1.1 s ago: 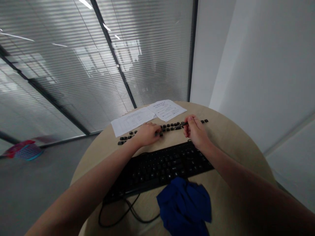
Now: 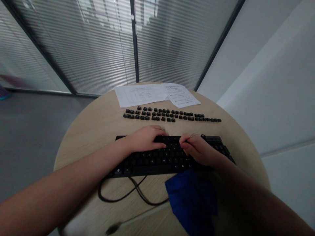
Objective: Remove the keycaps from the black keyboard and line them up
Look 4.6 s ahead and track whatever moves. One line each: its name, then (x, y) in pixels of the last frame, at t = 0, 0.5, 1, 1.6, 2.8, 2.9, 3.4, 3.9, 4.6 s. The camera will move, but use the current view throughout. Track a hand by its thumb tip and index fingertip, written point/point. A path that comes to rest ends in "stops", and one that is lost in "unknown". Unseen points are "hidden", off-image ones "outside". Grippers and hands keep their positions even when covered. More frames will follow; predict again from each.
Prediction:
keycap puller: (187, 138) (186, 139) (192, 129) (212, 118) (191, 135) (191, 137) hidden hidden (204, 134)
black keycap: hidden (177, 145) (179, 133) (178, 120) stops
left hand: (165, 146)/(168, 138) (164, 145)/(167, 138) (177, 137)/(180, 133) (177, 121)/(178, 121) (171, 140)/(171, 138) (172, 140)/(172, 138) (173, 141)/(173, 138) (172, 140)/(173, 136) (187, 136)/(187, 135)
right hand: (180, 144)/(184, 150) (192, 130)/(188, 137) (199, 122)/(193, 129) (219, 109)/(210, 116) (190, 130)/(190, 137) (189, 131)/(189, 138) (190, 136)/(189, 145) (197, 134)/(193, 142) (214, 128)/(204, 135)

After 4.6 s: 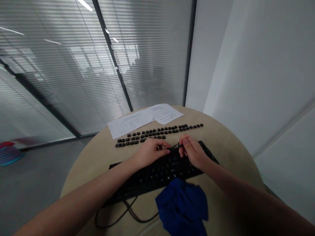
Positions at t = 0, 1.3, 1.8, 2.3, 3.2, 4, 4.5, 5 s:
keycap puller: (178, 146) (180, 146) (178, 149) (180, 150) (179, 153) (179, 156) (178, 156) (189, 138)
black keycap: (169, 149) (168, 136) stops
left hand: (168, 151)/(169, 150) (166, 150)/(167, 149) (168, 154)/(170, 153) (167, 154)/(170, 153) (167, 154)/(171, 153) (171, 163)/(172, 161) (169, 162)/(169, 162) (165, 154)/(165, 153)
right hand: (182, 138)/(180, 145) (178, 142)/(180, 149) (174, 148)/(177, 155) (177, 148)/(178, 156) (176, 151)/(178, 158) (178, 149)/(179, 156) (178, 148)/(179, 155) (194, 131)/(192, 138)

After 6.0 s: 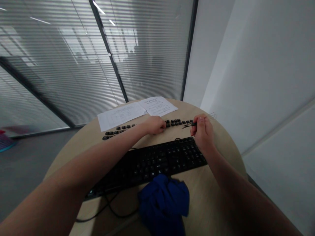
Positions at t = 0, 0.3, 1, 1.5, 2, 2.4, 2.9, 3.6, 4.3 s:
keycap puller: (193, 124) (191, 125) (188, 127) (188, 126) (189, 126) (188, 126) (169, 145) (168, 148) (163, 153)
left hand: (161, 129)/(163, 129) (153, 124)/(155, 123) (159, 131)/(162, 131) (164, 130)/(166, 130) (165, 130)/(166, 131) (161, 129)/(163, 128) (145, 161)/(151, 148) (146, 161)/(152, 150) (143, 160)/(147, 156)
right hand: (200, 117)/(194, 123) (198, 117)/(193, 124) (193, 119)/(189, 125) (194, 118)/(189, 125) (194, 118)/(190, 125) (192, 119)/(188, 126) (167, 138)/(169, 146) (163, 147)/(167, 154) (160, 156)/(158, 157)

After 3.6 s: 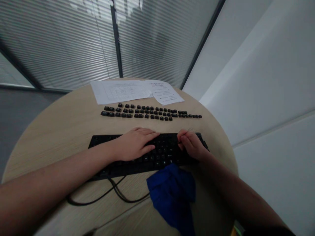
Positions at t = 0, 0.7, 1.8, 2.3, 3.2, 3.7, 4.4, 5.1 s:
keycap puller: (183, 138) (187, 142) hidden hidden (198, 132) (190, 135) (194, 139) (193, 141)
black keycap: hidden (165, 144) (177, 119) stops
left hand: (155, 147)/(160, 136) (160, 146)/(164, 142) (151, 147)/(153, 131) (150, 149)/(153, 136) (151, 148)/(154, 136) (151, 155)/(157, 137) stops
right hand: (179, 136)/(179, 143) (184, 145)/(179, 146) (178, 122)/(177, 120) (176, 122)/(176, 120) (202, 126)/(197, 129) (189, 131)/(189, 136) (190, 140)/(190, 141) (186, 145)/(187, 146)

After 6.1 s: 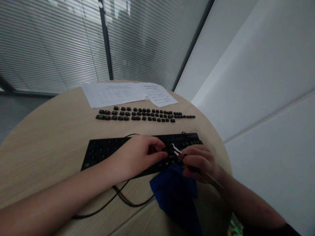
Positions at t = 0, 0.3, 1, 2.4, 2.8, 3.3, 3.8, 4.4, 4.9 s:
keycap puller: (185, 158) (176, 164) hidden hidden (200, 132) (193, 135) (193, 140) (193, 148) (177, 151)
black keycap: (170, 147) (165, 146) (156, 137) (176, 120) stops
black keycap: hidden hidden hidden hidden hidden hidden hidden (178, 142) (157, 138)
left hand: (167, 153)/(165, 153) (167, 153)/(165, 151) (158, 145)/(155, 141) (148, 133)/(146, 135) (148, 148)/(152, 139) (148, 158)/(157, 144) (148, 158)/(157, 143) (157, 145)/(158, 140) (160, 143)/(160, 143)
right hand: (181, 175)/(182, 169) (170, 181)/(172, 176) (175, 149)/(174, 152) (183, 117)/(181, 115) (205, 124)/(197, 129) (192, 129)/(191, 134) unknown

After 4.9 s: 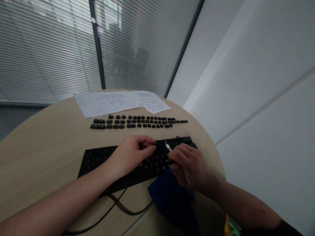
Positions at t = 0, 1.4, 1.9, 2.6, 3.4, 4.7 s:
keycap puller: (173, 154) hidden hidden hidden hidden (192, 136)
black keycap: (155, 144) (174, 125) stops
left hand: (158, 148)/(157, 148) (142, 144)/(139, 147) (142, 144)/(139, 148) (141, 143)/(139, 147) (141, 144)/(140, 146) (142, 165)/(150, 148)
right hand: (170, 163)/(169, 164) (175, 127)/(174, 125) (175, 125)/(173, 122) (176, 127)/(174, 124) (176, 126)/(175, 124) (188, 138)/(187, 139)

